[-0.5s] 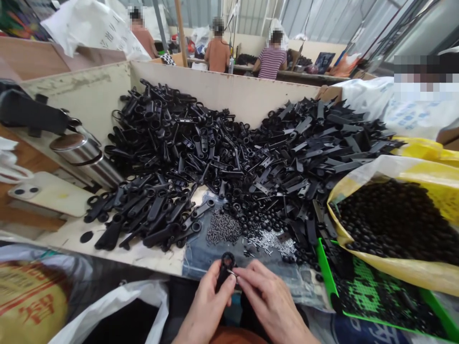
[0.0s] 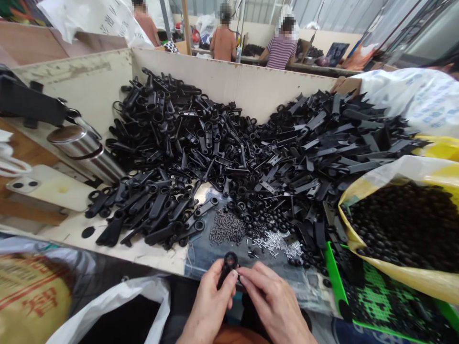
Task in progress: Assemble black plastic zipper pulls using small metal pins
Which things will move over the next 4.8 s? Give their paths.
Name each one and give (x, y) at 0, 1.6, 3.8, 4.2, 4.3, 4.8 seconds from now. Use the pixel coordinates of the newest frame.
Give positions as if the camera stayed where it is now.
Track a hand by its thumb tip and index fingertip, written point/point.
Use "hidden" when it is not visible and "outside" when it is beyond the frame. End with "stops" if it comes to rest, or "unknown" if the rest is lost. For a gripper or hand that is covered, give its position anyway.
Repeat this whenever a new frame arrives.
black plastic zipper pull with ring end: (227, 269) (225, 267) hidden (210, 276) (218, 279) (227, 275)
left hand: (241, 267)/(238, 271) (212, 246)/(231, 249) unknown
right hand: (245, 276)/(235, 277) (239, 293)/(233, 280) unknown

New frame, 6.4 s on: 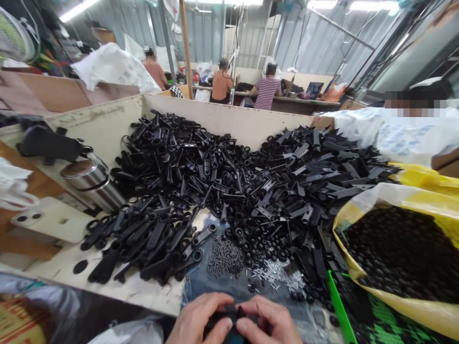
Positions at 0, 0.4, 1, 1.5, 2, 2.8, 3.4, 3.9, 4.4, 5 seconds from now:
black plastic zipper pull with ring end: (228, 317) (196, 253) (172, 231) (182, 245) stops
black plastic zipper pull with ring end: hidden hidden hidden (223, 279) (222, 291) (233, 335) outside (228, 327) outside outside
left hand: (226, 319)/(232, 304) (194, 257)/(184, 235) (176, 236)/(182, 223) (229, 264)/(232, 259) (230, 286)/(232, 272) outside/(251, 339) outside outside/(232, 309) outside/(230, 322) outside
right hand: (237, 324)/(233, 318) (209, 270)/(203, 285) (208, 196)/(203, 200) (224, 274)/(227, 296) (244, 248)/(238, 249) (251, 321)/(237, 318) outside/(240, 313) (238, 316)/(232, 299) (234, 328)/(225, 309) (240, 342)/(227, 321)

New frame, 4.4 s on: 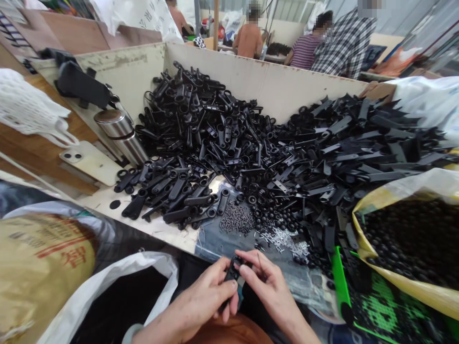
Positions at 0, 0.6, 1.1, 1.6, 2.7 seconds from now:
black plastic zipper pull with ring end: (232, 277) (233, 286) (235, 296) (234, 298) (220, 243)
left hand: (241, 282)/(235, 264) (246, 291)/(248, 284) (252, 295)/(250, 293) (249, 292)/(248, 293) (230, 245)/(228, 246)
right hand: (241, 266)/(233, 253) (244, 277)/(233, 262) (247, 285)/(234, 272) (244, 284)/(235, 272) (265, 246)/(261, 253)

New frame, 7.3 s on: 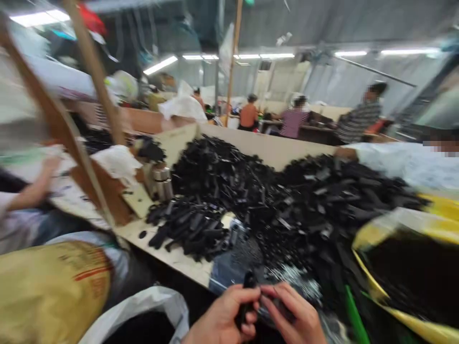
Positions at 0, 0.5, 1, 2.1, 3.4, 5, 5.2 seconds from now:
black plastic zipper pull with ring end: (246, 294) (256, 290) (259, 287) (257, 297) (248, 295) (238, 270) (240, 261)
small metal pin: (260, 290) (267, 284) (272, 283) (262, 292) (255, 296) hidden hidden
left hand: (256, 285)/(254, 288) (269, 285)/(259, 288) (267, 287)/(268, 288) (259, 310)/(262, 311) (256, 295)/(253, 304) (242, 266)/(239, 260) (251, 259)/(249, 262)
right hand: (269, 300)/(263, 297) (272, 292)/(269, 289) (273, 285)/(272, 288) (265, 294)/(262, 307) (273, 312)/(256, 299) (279, 301)/(262, 290) (260, 231)/(259, 231)

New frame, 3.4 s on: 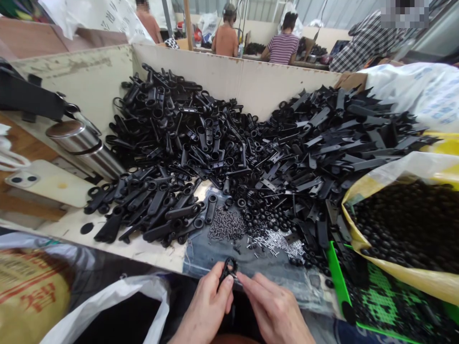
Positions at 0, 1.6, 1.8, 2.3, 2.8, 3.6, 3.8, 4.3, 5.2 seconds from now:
black plastic zipper pull with ring end: (227, 272) (211, 256) (212, 247) (203, 254) (225, 251) (220, 250) (225, 254) (227, 259) (222, 257)
flat black plastic lever piece: hidden hidden hidden hidden hidden hidden (230, 260) (233, 261) (229, 271)
left hand: (235, 274)/(233, 277) (216, 252)/(213, 243) (226, 246)/(226, 241) (211, 241)/(213, 239) (238, 239)/(234, 235) (215, 233)/(230, 233) (217, 239)/(229, 236) (219, 245)/(232, 241) (227, 253)/(231, 248)
right hand: (253, 289)/(235, 277) (260, 283)/(241, 277) (238, 202)/(237, 201) (244, 199)/(244, 201) (255, 213)/(252, 214) (272, 197)/(271, 193) (248, 268)/(239, 261) (246, 281)/(238, 279) (242, 291)/(227, 283)

